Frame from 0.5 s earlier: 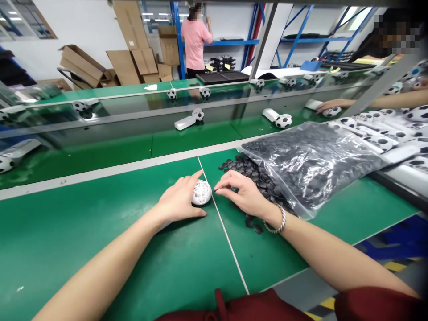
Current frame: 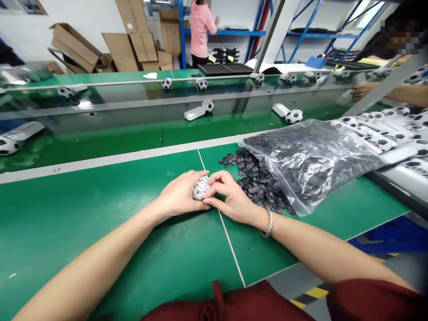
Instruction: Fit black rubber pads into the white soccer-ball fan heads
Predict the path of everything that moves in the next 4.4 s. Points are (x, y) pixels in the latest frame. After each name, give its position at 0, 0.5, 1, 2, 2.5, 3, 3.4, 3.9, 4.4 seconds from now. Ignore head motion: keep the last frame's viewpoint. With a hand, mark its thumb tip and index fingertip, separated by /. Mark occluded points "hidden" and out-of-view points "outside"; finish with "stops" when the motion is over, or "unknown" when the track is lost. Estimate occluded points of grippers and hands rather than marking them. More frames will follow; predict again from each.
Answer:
white soccer-ball handheld fan: (200, 190) (201, 188) (202, 188) (193, 181) stops
black rubber pad: (204, 197) (203, 197) (204, 196) (194, 191) stops
black rubber pad: hidden hidden hidden (232, 174) (212, 191) (207, 195) stops
left hand: (210, 205)/(210, 174) (208, 203)/(208, 176) (208, 201)/(208, 176) (186, 183)/(210, 173) (206, 204)/(208, 171) (210, 199)/(208, 174) (211, 201)/(209, 176) (210, 199)/(208, 176) (211, 204)/(207, 175)
right hand: (205, 201)/(207, 199) (206, 199)/(204, 176) (209, 191)/(207, 176) (231, 174)/(231, 173) (218, 190)/(210, 192) (210, 195)/(207, 177) (210, 194)/(204, 176) (209, 195)/(204, 176) (217, 181)/(218, 177)

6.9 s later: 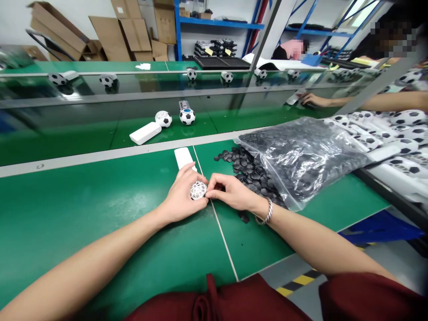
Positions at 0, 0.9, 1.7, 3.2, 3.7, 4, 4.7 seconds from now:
white soccer-ball handheld fan: (193, 178) (194, 180) (191, 177) (192, 177) (194, 178) (195, 176) (202, 178)
black rubber pad: (205, 195) (204, 198) (203, 198) (202, 194) (203, 196) (199, 195) (193, 198)
left hand: (205, 197)/(208, 187) (204, 200)/(208, 187) (205, 204)/(207, 180) (202, 198)/(206, 183) (206, 205)/(204, 178) (204, 202)/(204, 181) (198, 202)/(206, 181)
right hand: (205, 195)/(212, 195) (203, 197)/(210, 196) (204, 198)/(206, 198) (202, 194)/(208, 193) (220, 185)/(224, 178) (227, 185)/(226, 182) (214, 189)/(210, 185)

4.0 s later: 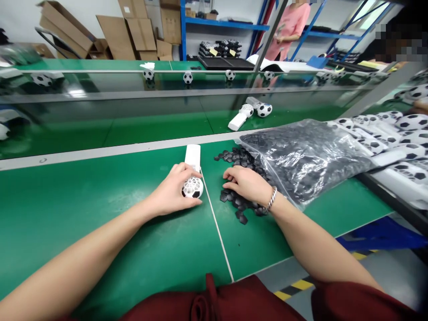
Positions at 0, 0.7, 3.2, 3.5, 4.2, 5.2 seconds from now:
white soccer-ball handheld fan: (193, 174) (200, 176) (165, 117) stops
white soccer-ball handheld fan: hidden hidden (96, 117) (124, 142) (165, 183) (177, 183)
left hand: (201, 201)/(203, 179) (196, 201)/(204, 180) (109, 125)/(104, 118) (124, 159)/(127, 138) (181, 210)/(178, 180) (190, 191)/(185, 164)
right hand: (225, 185)/(225, 182) (212, 188)/(209, 184) unknown

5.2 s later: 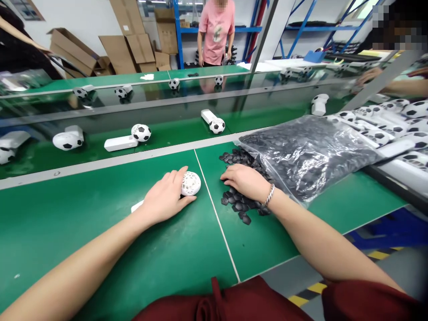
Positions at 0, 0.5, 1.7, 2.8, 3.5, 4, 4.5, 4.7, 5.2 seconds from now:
white soccer-ball handheld fan: (181, 187) (186, 188) (183, 189) (182, 186) (183, 184) (187, 180) (190, 180) stops
black rubber pad: hidden (203, 193) (192, 198) (186, 196) hidden hidden hidden hidden hidden
black rubber pad: hidden hidden hidden (202, 193) (198, 199) (189, 200) hidden hidden hidden
left hand: (193, 195)/(187, 168) (201, 199)/(197, 171) (186, 194)/(199, 176) (203, 194)/(199, 177) (201, 200)/(199, 176) (195, 205)/(200, 180) (202, 198)/(202, 184) (199, 200)/(202, 185) (199, 202)/(201, 186)
right hand: (224, 182)/(222, 181) (207, 191)/(207, 192) (228, 171)/(220, 169) (201, 195)/(208, 193) (225, 166)/(222, 166) (210, 195)/(205, 198) (200, 196)/(205, 192) (204, 190)/(210, 189) (235, 179)/(230, 177)

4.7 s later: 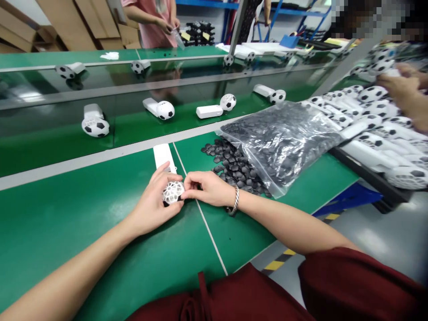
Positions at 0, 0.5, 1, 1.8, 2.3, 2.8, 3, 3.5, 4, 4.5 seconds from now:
white soccer-ball handheld fan: (169, 178) (172, 178) (167, 175) (163, 177) (165, 179) (134, 139) (115, 105) (138, 110) stops
white soccer-ball handheld fan: (159, 108) (159, 108) (159, 108) (159, 108) (159, 108) (159, 108) (220, 83) (225, 69) (189, 176) (168, 184)
black rubber pad: (181, 197) (179, 199) (167, 197) hidden hidden hidden hidden hidden hidden hidden
left hand: (181, 200)/(183, 183) (181, 202)/(182, 184) (171, 199)/(176, 180) (167, 195)/(163, 183) (165, 196)/(164, 187) (138, 149)/(129, 143) (128, 117)/(118, 116) (156, 130)/(142, 106) (178, 192)/(176, 168) (169, 197)/(165, 171)
right hand: (185, 189)/(192, 186) (218, 171)/(214, 170) (212, 166)/(205, 165) (165, 195)/(170, 189) (163, 198)/(171, 187) (198, 112)/(202, 99) (223, 88)/(228, 83) (232, 92)/(232, 76) (201, 182)/(192, 152) (210, 171)/(205, 172)

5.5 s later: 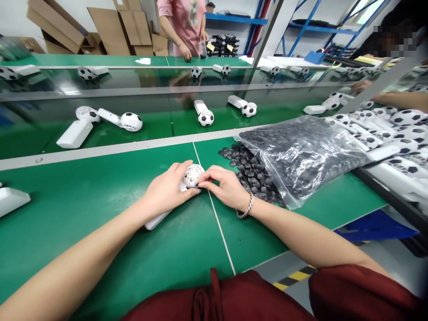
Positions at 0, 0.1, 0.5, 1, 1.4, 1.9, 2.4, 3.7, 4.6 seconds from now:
white soccer-ball handheld fan: (183, 185) (183, 185) (182, 183) (179, 185) (182, 181) (184, 181) (175, 176) (187, 173) (188, 171)
black rubber pad: (199, 185) (198, 185) (198, 183) (193, 190) (190, 190) (189, 191) hidden hidden hidden
black rubber pad: hidden hidden hidden hidden (210, 185) (204, 189) (190, 191) (182, 191) hidden
left hand: (199, 188)/(192, 162) (199, 187)/(192, 163) (199, 185)/(194, 165) (183, 185)/(198, 166) (187, 188)/(199, 168) (205, 192)/(201, 171) (193, 196)/(198, 171) (194, 197)/(203, 176) (193, 192)/(201, 177)
right hand: (200, 184)/(200, 186) (200, 183)/(202, 184) (203, 181)/(205, 169) (234, 172)/(230, 175) (212, 185)/(210, 186) (203, 190)/(205, 178) (228, 158)/(228, 159) (202, 189)/(195, 194) (193, 192)/(198, 186)

